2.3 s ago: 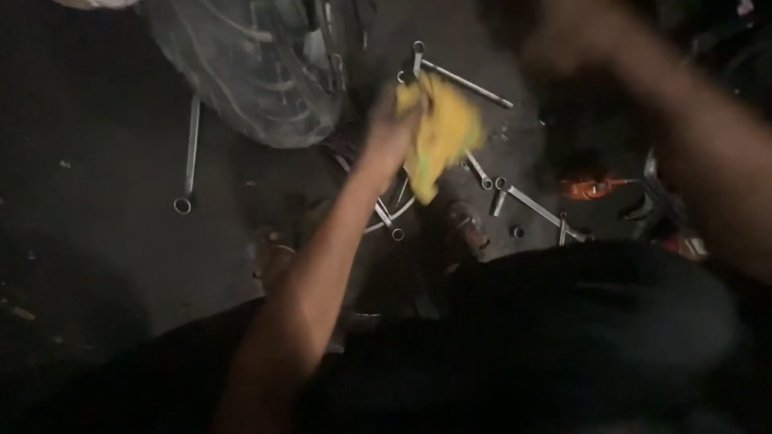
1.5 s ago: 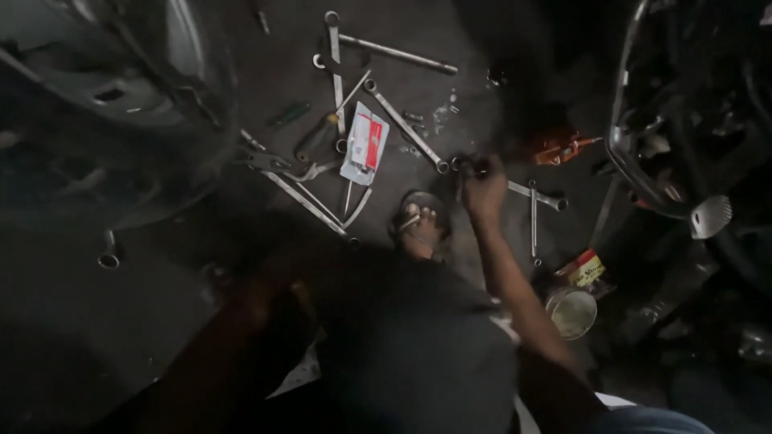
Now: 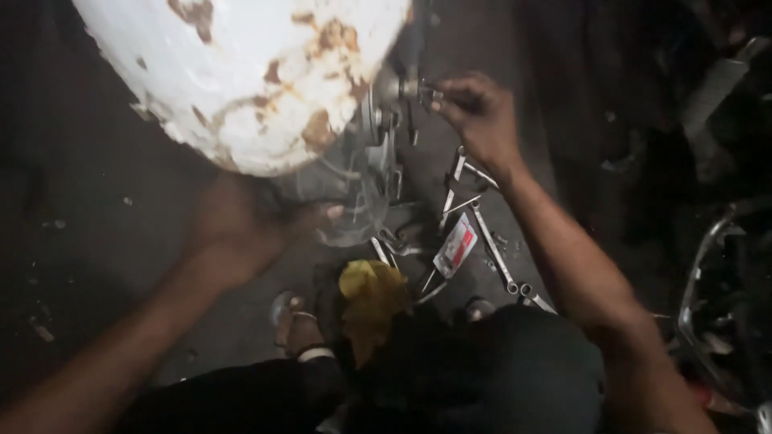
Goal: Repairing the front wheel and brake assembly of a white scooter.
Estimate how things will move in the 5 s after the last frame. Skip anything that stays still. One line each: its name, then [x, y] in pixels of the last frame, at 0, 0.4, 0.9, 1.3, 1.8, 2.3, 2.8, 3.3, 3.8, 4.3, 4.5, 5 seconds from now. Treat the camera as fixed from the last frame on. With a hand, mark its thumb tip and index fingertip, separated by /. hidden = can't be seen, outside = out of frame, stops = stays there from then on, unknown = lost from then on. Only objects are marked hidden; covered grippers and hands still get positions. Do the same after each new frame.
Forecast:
scooter front wheel with drum brake: [350, 151] [341, 132] [332, 126] [330, 123] [323, 126] [327, 128] [333, 127] [325, 155] [314, 163] [321, 159] [317, 159] [319, 149]
left hand: [335, 207]/[282, 148] [299, 214]/[279, 153] [283, 218]/[275, 184] [273, 163]/[265, 116] [290, 166]/[258, 110] [305, 177]/[269, 98] [307, 177]/[272, 100] [313, 173]/[285, 108] [297, 178]/[276, 118] [309, 171]/[276, 117] [310, 174]/[280, 121] [309, 171]/[279, 106]
right hand: [436, 97]/[440, 82] [431, 110]/[432, 90] [431, 78]/[435, 109] [427, 91]/[434, 103] [428, 94]/[442, 99] [426, 97]/[438, 106] [424, 107]/[434, 97] [440, 84]/[452, 108] [420, 99]/[435, 101] [431, 90]/[435, 108] [422, 101]/[440, 103] [435, 87]/[440, 116]

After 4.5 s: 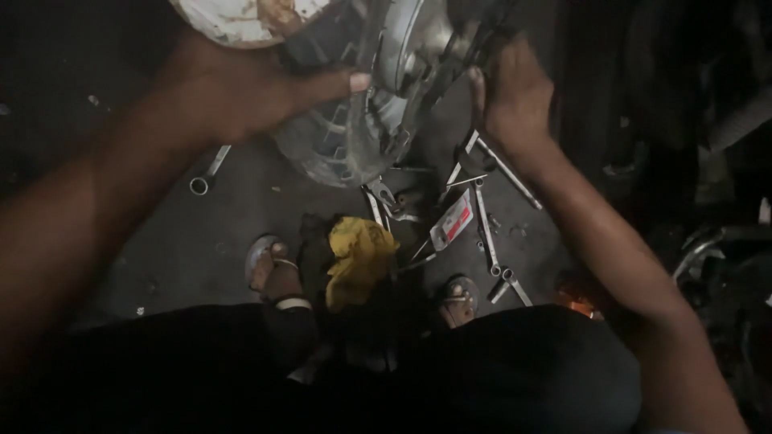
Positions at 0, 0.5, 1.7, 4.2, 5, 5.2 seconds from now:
long offset ring spanner: [374, 207] [374, 207] [374, 207] [385, 187] [499, 60] [441, 145]
scooter front wheel with drum brake: [368, 75] [373, 63] [373, 58] hidden [399, 37] [394, 32]
left hand: [360, 88]/[334, 20] [361, 84]/[336, 3] [362, 88]/outside unknown
right hand: [484, 43]/[496, 54] [499, 32]/[492, 70] [487, 35]/[489, 43] [402, 212]/[404, 201] [502, 57]/[491, 63] [494, 61]/[458, 87]

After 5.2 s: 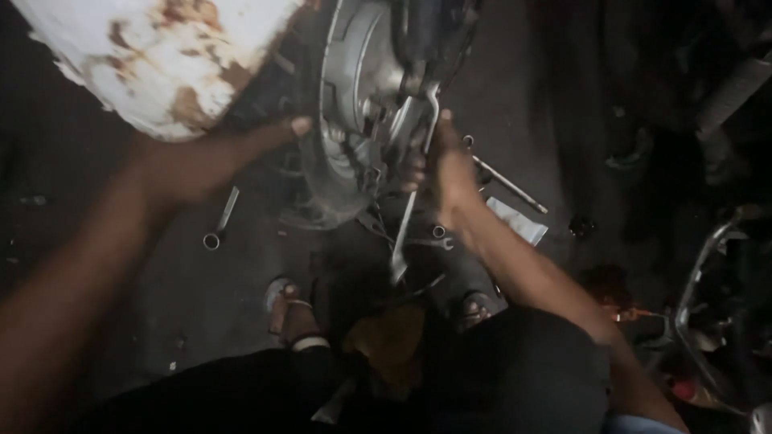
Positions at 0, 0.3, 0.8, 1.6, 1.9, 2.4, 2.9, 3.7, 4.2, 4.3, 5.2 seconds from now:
axle nut: [431, 90] [444, 81] [434, 85] [444, 75] [458, 79] [447, 81] [439, 74] [448, 82] [440, 83] [440, 83] [443, 92]
long offset ring spanner: [415, 183] [480, 119] [418, 180] [436, 183] [468, 81] [433, 180] [467, 52] [462, 81] [448, 98] [449, 93] [458, 95]
scooter front wheel with drum brake: [350, 96] [357, 89] [350, 92] [353, 83] [360, 82] [360, 83] [351, 76] [351, 79] [345, 80] [350, 85] [352, 82]
left hand: [303, 127]/[272, 36] [319, 129]/[290, 32] [306, 122]/[282, 31] [317, 121]/[293, 29] [316, 129]/[286, 41] [316, 125]/[293, 39] [315, 112]/[290, 41] [313, 120]/[290, 27] [313, 107]/[287, 25] [315, 114]/[285, 30] [312, 139]/[289, 64]
right hand: [457, 97]/[428, 125] [497, 99]/[475, 131] [459, 90]/[432, 97] [473, 94]/[452, 122] [486, 68]/[468, 98] [480, 102]/[451, 121] [449, 68]/[448, 67] [454, 89]/[456, 88] [444, 94]/[449, 82] [440, 93]/[449, 83] [449, 99]/[450, 100]

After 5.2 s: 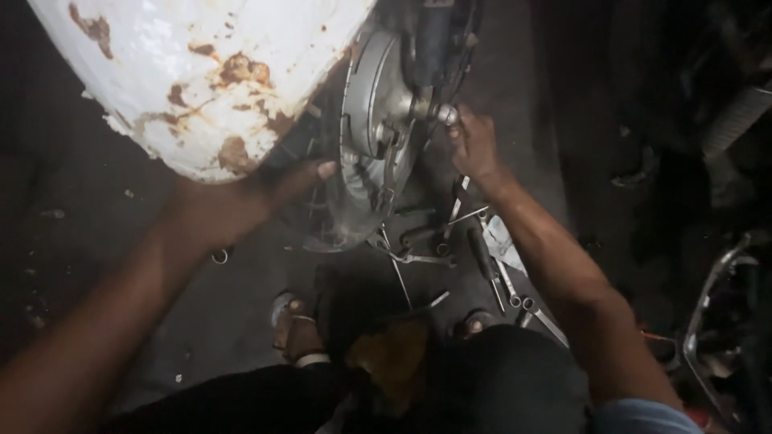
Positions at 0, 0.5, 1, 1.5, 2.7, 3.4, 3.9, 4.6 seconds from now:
axle nut: [446, 115] [434, 71] [444, 111] [431, 105] [443, 126] [432, 119] [449, 125] [456, 124]
long offset ring spanner: [461, 122] [422, 178] [458, 121] [428, 189] [461, 158] [477, 166] [477, 149] [459, 175]
scooter front wheel with drum brake: [362, 121] [346, 86] [364, 108] [349, 101] [372, 102] [370, 96] [379, 88] [396, 98]
left hand: [326, 175]/[303, 105] [313, 162]/[278, 115] [312, 187]/[300, 137] [312, 175]/[272, 93] [303, 168]/[286, 146] [311, 118]/[305, 101] [322, 112]/[299, 78] [346, 140]/[311, 87]
right hand: [452, 122]/[453, 122] [450, 107]/[432, 135] [450, 109]/[452, 115] [435, 127]/[426, 133] [445, 142]/[451, 152] [494, 150]/[473, 170] [467, 139]/[469, 149] [461, 160]/[450, 185]

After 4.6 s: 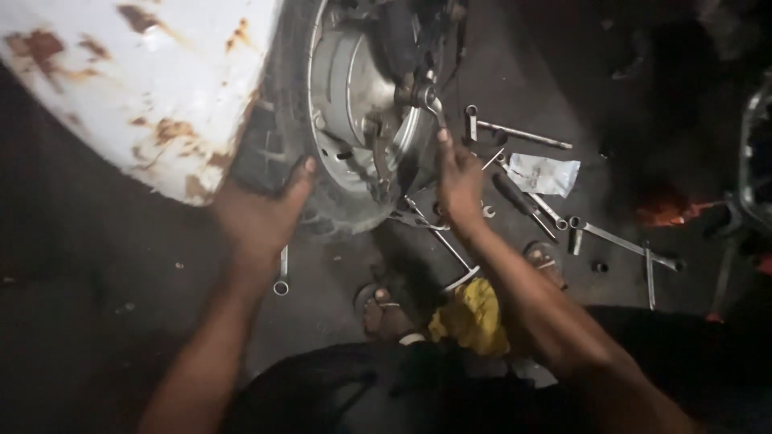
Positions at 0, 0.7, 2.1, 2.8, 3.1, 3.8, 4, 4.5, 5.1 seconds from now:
axle nut: [427, 95] [438, 99] [447, 98] [437, 75] [430, 98] [429, 92] [429, 96] [437, 92] [439, 89]
long offset ring spanner: [448, 147] [466, 113] [475, 106] [459, 129] [459, 140] [460, 102] [460, 107] [466, 108] [469, 107]
scooter front wheel with drum brake: [344, 102] [330, 102] [344, 93] [328, 107] [322, 118] [327, 77] [336, 85] [344, 98] [345, 102]
left hand: [308, 163]/[258, 122] [293, 142]/[277, 123] [321, 202]/[273, 165] [321, 175]/[261, 133] [319, 159]/[273, 109] [288, 148]/[256, 119] [252, 168]/[266, 155] [296, 219]/[274, 188] [298, 224]/[275, 204]
right hand: [443, 132]/[443, 159] [478, 92]/[469, 126] [467, 109]/[473, 127] [457, 128]/[453, 155] [466, 129]/[458, 158] [463, 92]/[462, 105] [462, 101]/[465, 117] [464, 109]/[469, 126] [467, 110]/[469, 124]

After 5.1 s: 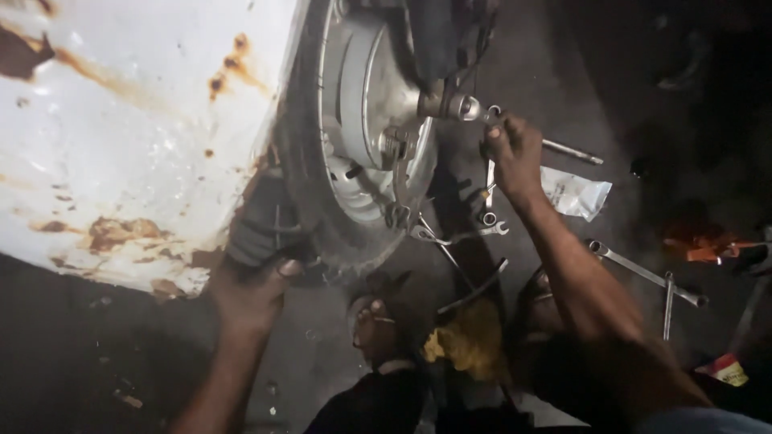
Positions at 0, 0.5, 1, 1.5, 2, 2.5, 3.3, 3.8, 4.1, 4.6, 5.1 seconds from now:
axle nut: [467, 108] [464, 112] [466, 110] [453, 119] [425, 124] stops
long offset ring spanner: [495, 123] [493, 125] [494, 127] [482, 135] [493, 164] [519, 278] hidden hidden hidden hidden hidden
scooter front wheel with drum brake: [356, 121] [354, 123] [350, 123] [339, 128] [331, 121] [324, 131] stops
black brake cable: [477, 40] [477, 40] [477, 40] [477, 40] [477, 40] [477, 40] hidden hidden hidden [453, 32] [479, 40]
left hand: [295, 256]/[269, 226] [292, 265]/[263, 222] [291, 268]/[251, 214] [273, 264]/[244, 235] [275, 132]/[218, 84] [359, 273]/[318, 254] [251, 243]/outside [201, 215]/outside [199, 215]/outside [179, 203]/[27, 160] [60, 211]/[43, 204]
right hand: [491, 126]/[491, 138] [489, 130]/[489, 146] [488, 131]/[492, 146] [483, 130]/[480, 138] [503, 160]/[487, 185] [450, 173]/[482, 139] [386, 213]/[453, 78] [397, 195]/[445, 74] [397, 192]/[448, 76] [439, 36]/[433, 33] [444, 39]/[443, 44]

